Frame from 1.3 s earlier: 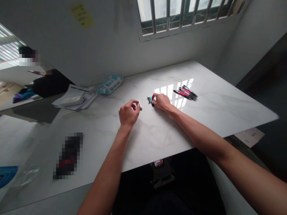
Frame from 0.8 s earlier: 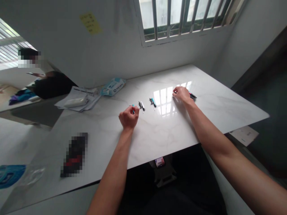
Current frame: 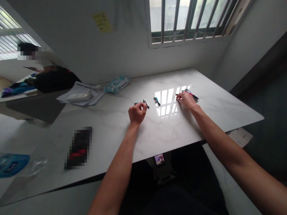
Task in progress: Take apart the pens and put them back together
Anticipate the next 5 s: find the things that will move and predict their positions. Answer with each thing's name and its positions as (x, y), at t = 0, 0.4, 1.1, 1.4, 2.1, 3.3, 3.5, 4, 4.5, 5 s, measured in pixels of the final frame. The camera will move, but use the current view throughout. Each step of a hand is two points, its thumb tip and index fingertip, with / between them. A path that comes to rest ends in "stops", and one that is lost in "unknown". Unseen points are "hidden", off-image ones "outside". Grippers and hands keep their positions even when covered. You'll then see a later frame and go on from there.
red pen barrel: (180, 97) (182, 97) (150, 101) (146, 103) (148, 102) (142, 101) (142, 101) (142, 101) (151, 104) (150, 105)
black pen grip section: hidden (178, 95) (157, 102) (151, 101) (152, 98) (144, 95) (144, 95) (144, 94) (156, 99) (153, 99)
left hand: (144, 104)/(144, 110) (144, 104)/(144, 110) (150, 105)/(147, 97) (147, 104)/(147, 103) (149, 103)/(149, 105) (143, 100)/(145, 105) (143, 100)/(145, 106) (143, 101)/(145, 103) (152, 104)/(152, 107) (153, 109)/(151, 108)
right hand: (179, 99)/(176, 99) (184, 96)/(183, 94) (153, 100)/(154, 98) (148, 97)/(153, 98) (155, 93)/(159, 98) (166, 95)/(164, 92) (164, 97)/(161, 95) (156, 100)/(157, 95) (148, 100)/(159, 104) (147, 103)/(151, 103)

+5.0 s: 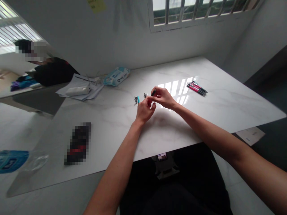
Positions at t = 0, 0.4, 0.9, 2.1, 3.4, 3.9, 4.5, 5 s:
red pen barrel: (151, 99) (149, 100) (150, 101) (150, 101) (146, 100) (145, 100) (147, 101) (139, 98)
black pen grip section: (154, 93) (151, 92) (150, 91) (150, 91) (169, 89) (166, 88) (165, 90) (165, 91)
thin pen refill: hidden hidden hidden hidden (146, 91) (145, 91) (160, 81) (151, 104)
left hand: (154, 104)/(153, 103) (155, 105)/(151, 105) (157, 106)/(148, 105) (160, 106)/(149, 106) (157, 104)/(146, 105) (156, 102)/(145, 105) (154, 101)/(149, 104) (147, 95)/(145, 97)
right hand: (147, 98)/(152, 97) (149, 98)/(147, 92) (149, 97)/(147, 89) (150, 96)/(147, 86) (167, 91)/(166, 86) (164, 89)/(163, 87) (155, 85)/(156, 88) (148, 103)/(148, 103)

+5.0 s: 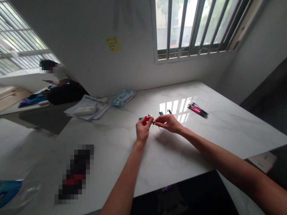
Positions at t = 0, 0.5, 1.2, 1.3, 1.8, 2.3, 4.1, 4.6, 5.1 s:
red pen barrel: (146, 119) (143, 119) (147, 119) (148, 119) (163, 107) (166, 107) hidden hidden hidden
thin pen refill: (158, 126) (176, 111) (174, 117) (174, 118) (174, 116) (173, 115) hidden (174, 117) (174, 117)
left hand: (154, 117)/(151, 118) (150, 117)/(148, 117) (153, 118)/(152, 118) (155, 119)/(153, 119) (165, 110)/(164, 109) (166, 109)/(165, 108) (151, 108)/(150, 120) unknown
right hand: (155, 124)/(154, 124) (175, 110)/(174, 109) (174, 111)/(170, 111) (174, 111)/(170, 111) (173, 110)/(170, 109) (173, 110)/(170, 110) (165, 111)/(165, 111) (176, 106)/(173, 104) (174, 112)/(172, 110)

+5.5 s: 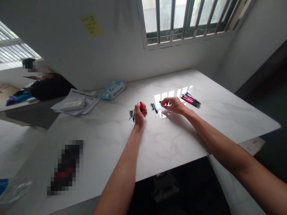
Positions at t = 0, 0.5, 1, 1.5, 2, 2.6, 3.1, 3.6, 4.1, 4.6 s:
red pen barrel: (141, 106) (147, 101) (155, 102) (166, 93) (166, 104) (163, 105) stops
bunch of red and blue pens: (191, 100) (191, 100) (191, 100) (191, 100) (191, 100) (191, 100) (191, 100) (191, 100) (191, 100) (186, 97)
left hand: (140, 101)/(143, 109) (150, 102)/(150, 100) (154, 104)/(152, 103) (154, 105)/(152, 104) (151, 104)/(150, 104) (138, 103)/(138, 103) (131, 103)/(131, 103) (130, 105)/(130, 104) (133, 119)/(133, 119) (129, 118)/(130, 118)
right hand: (164, 106)/(161, 105) (158, 106)/(158, 104) (159, 99)/(159, 98) (170, 91)/(170, 91) (168, 107)/(168, 106) (165, 105)/(163, 105) (164, 105)/(162, 106) (164, 103)/(163, 104) (166, 100)/(166, 102) (184, 99)/(187, 96)

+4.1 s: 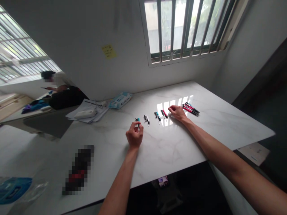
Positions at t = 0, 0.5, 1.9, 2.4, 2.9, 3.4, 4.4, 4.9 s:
gray pen barrel: hidden hidden (162, 96) (148, 123) (143, 125) (153, 131) (149, 128) (149, 128)
black pen grip section: hidden hidden hidden (141, 120) (145, 122) (156, 128) (153, 125) (152, 125)
bunch of red and blue pens: (191, 109) (187, 106) (164, 105) (164, 105) (164, 105) (164, 105) (164, 105) (161, 104)
left hand: (140, 125)/(140, 125) (137, 124)/(137, 125) (137, 124)/(138, 125) (142, 123)/(145, 124) (144, 126)/(147, 123) (154, 131)/(156, 128) (149, 127)/(151, 129) (148, 128)/(151, 131)
right hand: (169, 108)/(169, 111) (185, 108)/(188, 104) (158, 97)/(158, 96) (152, 124)/(155, 125) (159, 119)/(163, 129) (155, 122)/(160, 131) (166, 110)/(167, 111) (167, 104)/(166, 103)

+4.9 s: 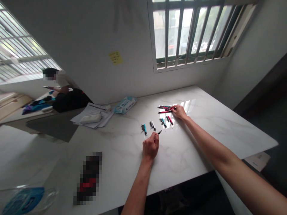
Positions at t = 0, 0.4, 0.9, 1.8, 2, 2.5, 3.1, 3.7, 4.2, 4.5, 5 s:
gray pen barrel: (157, 135) (157, 135) (156, 133) (160, 135) (160, 135) (158, 133) (163, 134) (161, 137) stops
black pen grip section: (160, 132) (159, 133) (160, 132) (162, 132) (161, 131) (159, 129) (168, 131) (163, 132) stops
left hand: (156, 135)/(158, 138) (156, 135)/(158, 138) (157, 135)/(160, 135) (161, 133)/(162, 137) (161, 133)/(162, 136) (160, 132)/(162, 132) (166, 136)/(167, 139) (166, 143)/(164, 141) (166, 142)/(162, 141) stops
right hand: (172, 109)/(171, 108) (177, 107)/(175, 107) (155, 127)/(166, 133) (163, 127)/(164, 124) (171, 114)/(172, 112) (175, 113)/(174, 111) (160, 131)/(168, 136) (161, 135)/(158, 131) (162, 136)/(158, 125) stops

